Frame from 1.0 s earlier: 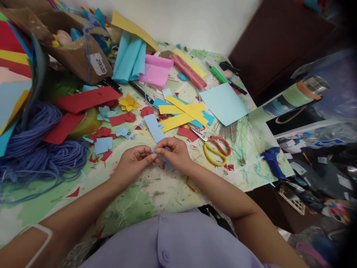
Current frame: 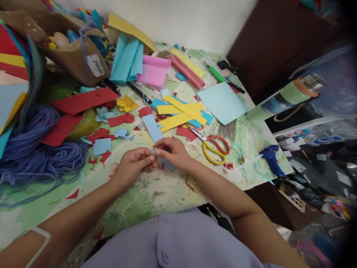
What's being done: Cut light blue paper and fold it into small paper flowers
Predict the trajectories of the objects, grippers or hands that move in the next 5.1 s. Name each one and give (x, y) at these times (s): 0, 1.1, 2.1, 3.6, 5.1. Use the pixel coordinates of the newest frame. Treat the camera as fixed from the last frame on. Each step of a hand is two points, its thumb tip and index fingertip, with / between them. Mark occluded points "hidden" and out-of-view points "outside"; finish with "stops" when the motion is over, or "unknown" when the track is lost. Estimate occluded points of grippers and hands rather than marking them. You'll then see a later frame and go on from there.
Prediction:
tiny folded light blue paper: (154, 152) (151, 152) (154, 152) (154, 153) (137, 139)
left hand: (159, 157)/(156, 160) (153, 151)/(151, 155) (154, 155)/(155, 153) (157, 157)/(157, 157) (138, 142)/(136, 140)
right hand: (155, 149)/(155, 150) (154, 155)/(151, 156) (155, 149)/(157, 152) (155, 152)/(155, 150) (206, 149)/(207, 138)

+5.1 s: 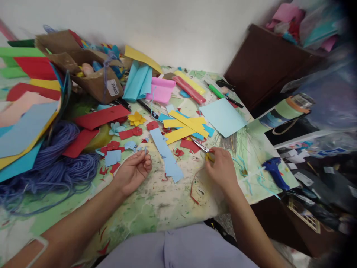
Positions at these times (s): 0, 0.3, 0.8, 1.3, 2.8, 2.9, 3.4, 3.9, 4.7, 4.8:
scissors with yellow and red handles: (207, 151) (208, 152) (208, 153) (186, 157) (165, 162) (165, 162) (166, 162) (166, 164) (170, 158) (170, 158)
right hand: (209, 161)/(209, 150) (207, 163)/(208, 153) (218, 165)/(214, 151) (191, 168)/(188, 151) (160, 176)/(167, 161) (160, 176)/(167, 162) (162, 177)/(169, 165) (162, 179)/(168, 166) (166, 170)/(170, 155) (165, 171)/(169, 155)

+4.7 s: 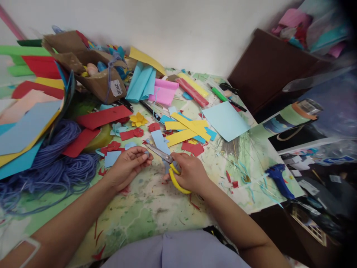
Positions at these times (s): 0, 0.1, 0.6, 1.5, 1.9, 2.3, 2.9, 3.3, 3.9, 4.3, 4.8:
tiny folded light blue paper: (147, 153) (147, 153) (145, 151) (142, 153) (141, 153) (142, 153) (144, 155) (145, 152) (139, 148) stops
left hand: (150, 155)/(147, 152) (150, 155)/(148, 153) (149, 155)/(146, 151) (151, 158)/(146, 155) (150, 159)/(147, 155) (148, 158)/(146, 156) (147, 160)/(145, 159) (147, 154)/(147, 148) (141, 151)/(139, 147) (141, 153)/(140, 150) (142, 155)/(140, 151)
right hand: (166, 173)/(170, 157) (165, 174)/(170, 158) (163, 178)/(167, 158) (163, 181)/(166, 158) (165, 179)/(166, 158) (165, 179)/(166, 158) (166, 180)/(167, 160) (171, 168)/(173, 152) (168, 173)/(167, 155) stops

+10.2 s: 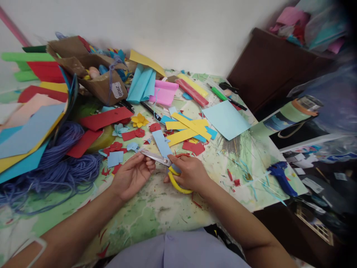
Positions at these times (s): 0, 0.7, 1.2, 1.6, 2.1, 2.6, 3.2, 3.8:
scissors with yellow and red handles: (168, 164) (217, 155) (220, 162) stops
small light blue paper rectangle: hidden (175, 173) (175, 173) (173, 173) (175, 173) (163, 169) stops
left hand: (146, 156)/(144, 155) (140, 151)/(140, 151) (141, 154)/(141, 150) (150, 159)/(152, 159) (155, 164)/(157, 164) (163, 167)/(162, 163) (160, 164)/(160, 161) (159, 162)/(163, 164)
right hand: (168, 175)/(168, 156) (221, 163)/(223, 152) (171, 164)/(177, 162) (170, 170)/(175, 163) (174, 170)/(175, 164) (163, 166)/(163, 161) (168, 174)/(163, 170) (166, 165)/(167, 168)

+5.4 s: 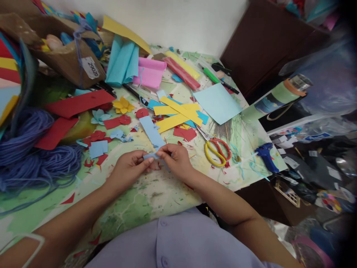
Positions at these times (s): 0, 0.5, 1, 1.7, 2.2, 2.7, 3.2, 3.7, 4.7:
small light blue paper rectangle: (151, 156) (153, 157) (157, 149) (144, 147) (149, 153) (149, 151) (152, 152) stops
left hand: (158, 159)/(155, 165) (156, 162)/(152, 169) (155, 155)/(155, 157) (140, 146)/(138, 149) (149, 153)/(145, 154) (150, 155)/(146, 148) (152, 157)/(148, 151) (153, 158)/(150, 152) (156, 161)/(152, 152)
right hand: (158, 152)/(157, 155) (152, 156)/(161, 166) (158, 147)/(164, 158) (168, 141)/(172, 156) (155, 158)/(151, 158) (150, 156)/(152, 159) (151, 154)/(155, 156) (151, 154)/(155, 154) (152, 153)/(157, 157)

